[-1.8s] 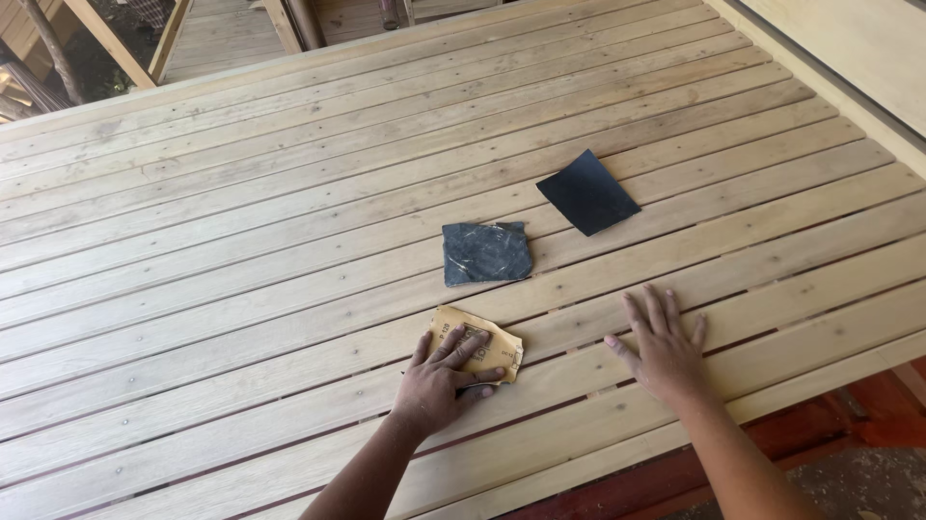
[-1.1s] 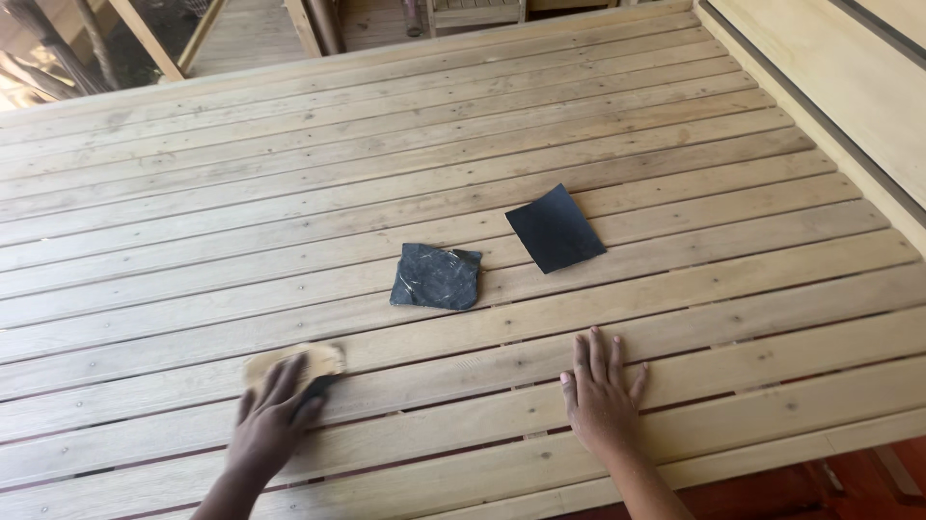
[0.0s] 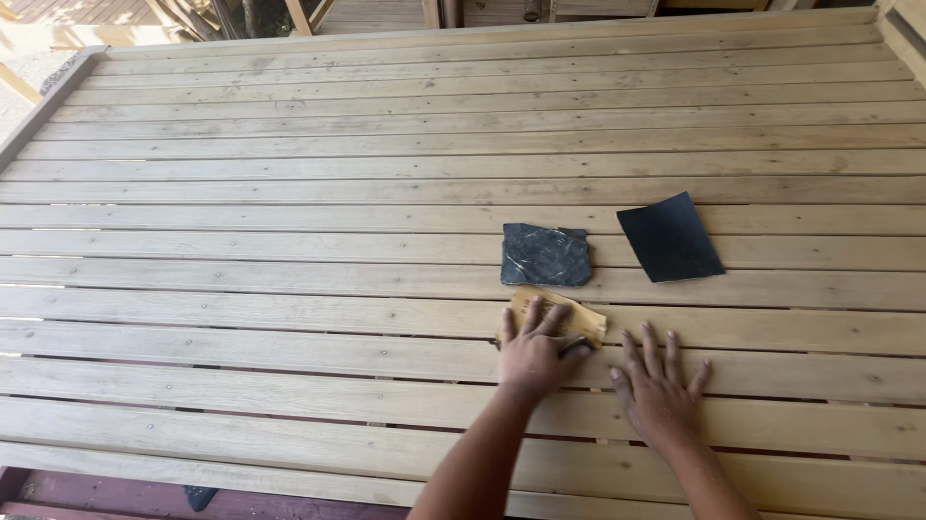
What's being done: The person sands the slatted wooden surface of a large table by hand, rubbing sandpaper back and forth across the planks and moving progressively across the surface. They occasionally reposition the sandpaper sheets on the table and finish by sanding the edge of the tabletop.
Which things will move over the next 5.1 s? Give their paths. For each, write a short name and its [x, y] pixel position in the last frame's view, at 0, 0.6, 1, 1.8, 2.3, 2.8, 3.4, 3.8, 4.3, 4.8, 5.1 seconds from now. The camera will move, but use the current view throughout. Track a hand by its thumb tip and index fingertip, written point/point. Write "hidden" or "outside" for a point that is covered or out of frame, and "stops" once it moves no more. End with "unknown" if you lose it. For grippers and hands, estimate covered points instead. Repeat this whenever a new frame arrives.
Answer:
tan-backed folded sandpaper: [557, 321] [499, 329] [366, 345] [511, 352] [501, 339] [531, 328] [509, 325] [584, 331] [602, 327] [391, 344] [503, 317]
left hand: [582, 356]/[572, 341] [526, 373]/[530, 356] [381, 391]/[397, 371] [517, 411]/[531, 395] [514, 393]/[527, 379] [542, 384]/[549, 372] [520, 383]/[536, 371] [594, 387]/[595, 370] [618, 384]/[625, 367] [400, 397]/[417, 380] [522, 366]/[530, 351]
right hand: [616, 368]/[630, 328] [620, 356]/[631, 321] [625, 352]/[636, 318] [640, 353]/[660, 323] [652, 360]/[665, 334] [657, 358]/[669, 337] [650, 357]/[661, 336] [651, 356]/[663, 336] [649, 354]/[662, 338] [648, 355]/[662, 333] [642, 355]/[663, 329]

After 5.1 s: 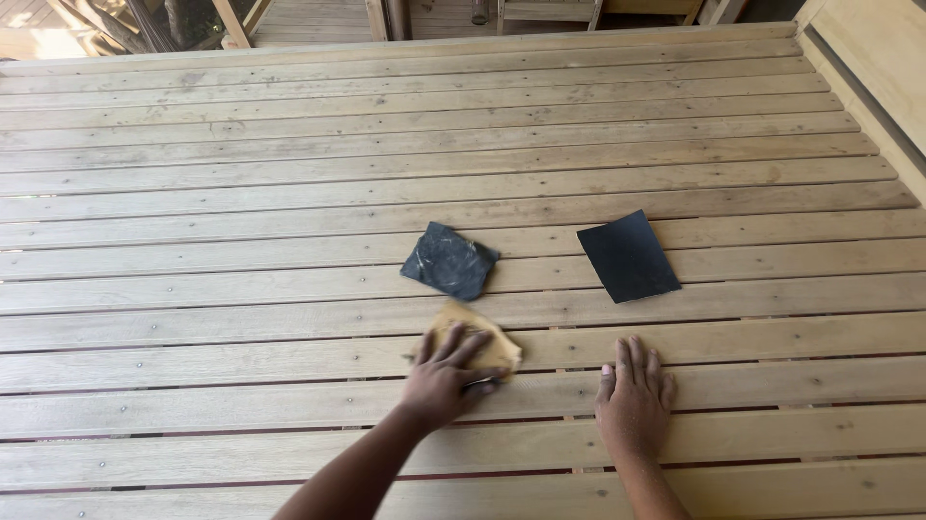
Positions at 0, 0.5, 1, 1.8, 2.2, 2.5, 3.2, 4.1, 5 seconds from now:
tan-backed folded sandpaper: [472, 342] [487, 341] [564, 327] [539, 337] [559, 321] [394, 329] [529, 335] [378, 350] [498, 348]
left hand: [494, 393]/[501, 374] [495, 395]/[506, 378] [575, 374]/[584, 353] [555, 389]/[569, 374] [573, 371]/[588, 352] [401, 372]/[416, 348] [545, 395]/[560, 373] [415, 387]/[422, 358] [528, 383]/[533, 358]
right hand: [608, 368]/[626, 340] [605, 372]/[623, 343] [614, 360]/[640, 335] [613, 356]/[643, 330] [613, 352]/[642, 327] [611, 344]/[639, 319] [610, 337]/[639, 315] [603, 338]/[634, 311] [587, 337]/[621, 307]

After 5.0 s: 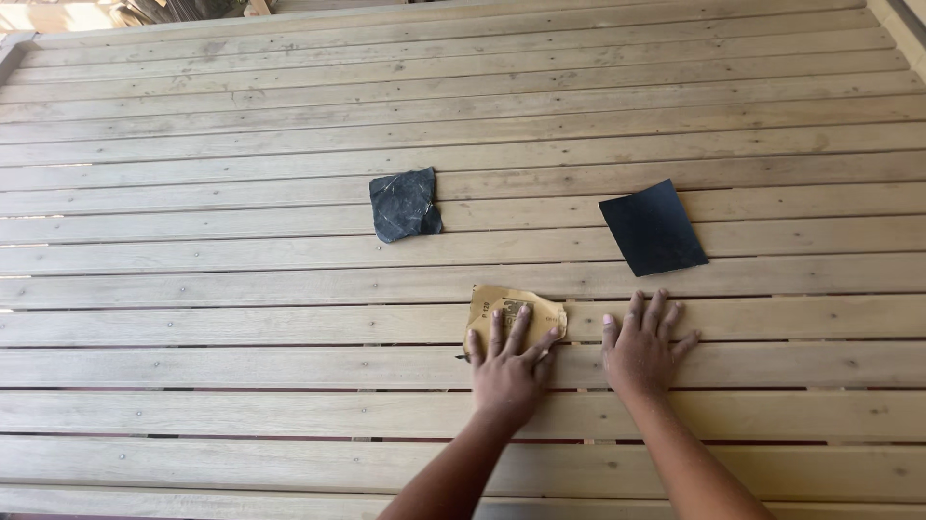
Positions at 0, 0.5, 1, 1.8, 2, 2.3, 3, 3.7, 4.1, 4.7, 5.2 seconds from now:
tan-backed folded sandpaper: [514, 321] [488, 321] [362, 328] [549, 306] [538, 300] [305, 324] [313, 317] [570, 268] [435, 277] [333, 283] [532, 271]
left hand: [543, 357]/[549, 332] [524, 356]/[528, 328] [409, 311]/[398, 296] [593, 324]/[589, 301] [564, 331]/[570, 310] [343, 346]/[347, 317] [347, 325]/[347, 303] [591, 299]/[589, 278] [453, 285]/[449, 268] [351, 284]/[345, 273] [545, 283]/[536, 270]
right hand: [606, 313]/[643, 283] [584, 311]/[622, 281] [582, 321]/[610, 290] [601, 322]/[610, 289] [618, 312]/[622, 288] [587, 330]/[610, 290] [592, 322]/[608, 283] [587, 326]/[602, 286] [573, 337]/[602, 281] [571, 342]/[608, 282] [569, 354]/[618, 277]

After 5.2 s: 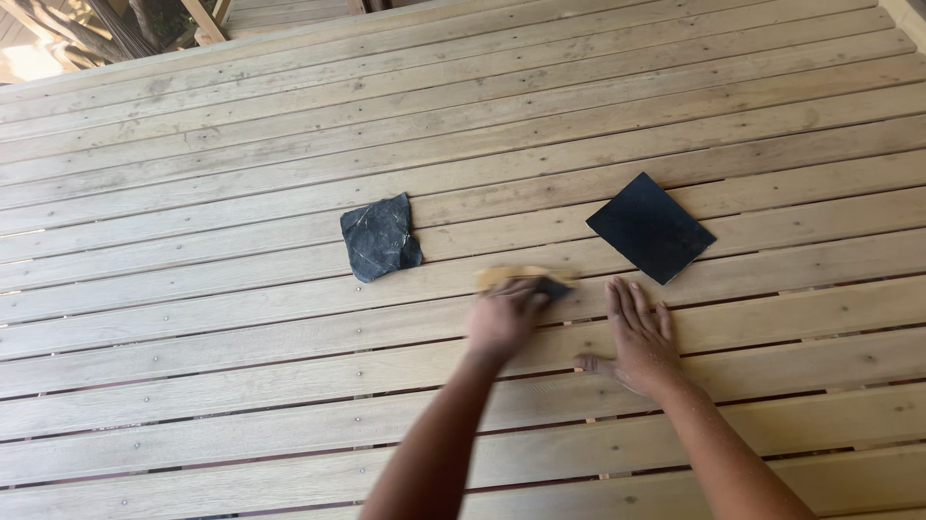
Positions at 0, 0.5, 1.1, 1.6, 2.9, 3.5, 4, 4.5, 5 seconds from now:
tan-backed folded sandpaper: [524, 286] [462, 298] [335, 325] [531, 300] [555, 336] [391, 336] [579, 319] [580, 272] [567, 249]
worn, creased dark gray sandpaper: [380, 238] [380, 238] [380, 238] [380, 238] [380, 238] [380, 238] [380, 238] [385, 239] [73, 354]
left hand: [538, 298]/[528, 283] [487, 303]/[481, 285] [353, 349]/[357, 323] [536, 335]/[542, 304] [568, 392]/[580, 360] [422, 367]/[424, 334] [566, 311]/[567, 307] [412, 283]/[363, 246] [318, 302]/[285, 285]
right hand: [572, 368]/[613, 282] [572, 374]/[613, 284] [567, 369]/[613, 281] [571, 368]/[620, 275] [577, 341]/[612, 273] [553, 390]/[573, 308] [575, 362]/[561, 285] [555, 301]/[558, 258] [534, 262]/[539, 229]

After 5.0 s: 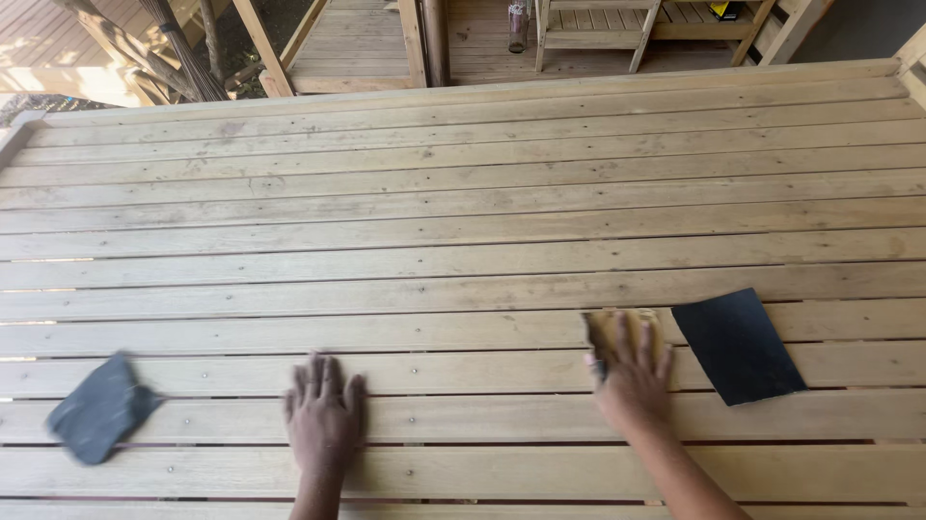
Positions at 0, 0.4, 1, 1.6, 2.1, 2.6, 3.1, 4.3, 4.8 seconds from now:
tan-backed folded sandpaper: [625, 344] [610, 348] [604, 362] [633, 371] [617, 376] [623, 369] [477, 370] [592, 360] [439, 376]
left hand: [357, 367]/[324, 344] [354, 371]/[335, 347] [355, 366]/[337, 344] [358, 366]/[339, 344] [359, 365]/[340, 342] [360, 360]/[342, 337] [390, 333]/[358, 311] stops
right hand: [589, 353]/[595, 318] [577, 362]/[583, 325] [580, 364]/[601, 339] [602, 377]/[619, 349] [589, 383]/[603, 358] [594, 377]/[611, 351] [445, 379]/[454, 351] [581, 364]/[594, 349] [413, 402]/[423, 370]

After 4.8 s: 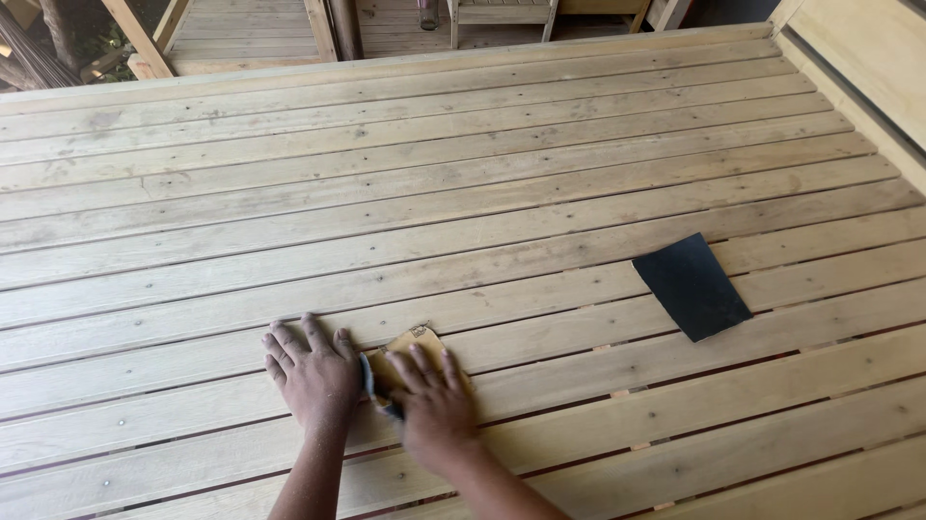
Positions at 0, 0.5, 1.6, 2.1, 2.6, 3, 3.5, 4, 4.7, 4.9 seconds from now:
tan-backed folded sandpaper: [408, 370] [561, 335] [568, 290] [477, 313] [513, 306] [473, 305] [420, 322] [621, 296] [471, 299] [596, 275]
right hand: [385, 403]/[390, 366] [528, 351]/[546, 308] [563, 299]/[562, 276] [457, 327]/[450, 296] [495, 313]/[493, 289] [458, 313]/[465, 286] [404, 351]/[395, 311] [589, 295]/[598, 275] [458, 317]/[453, 291] [581, 283]/[591, 258]

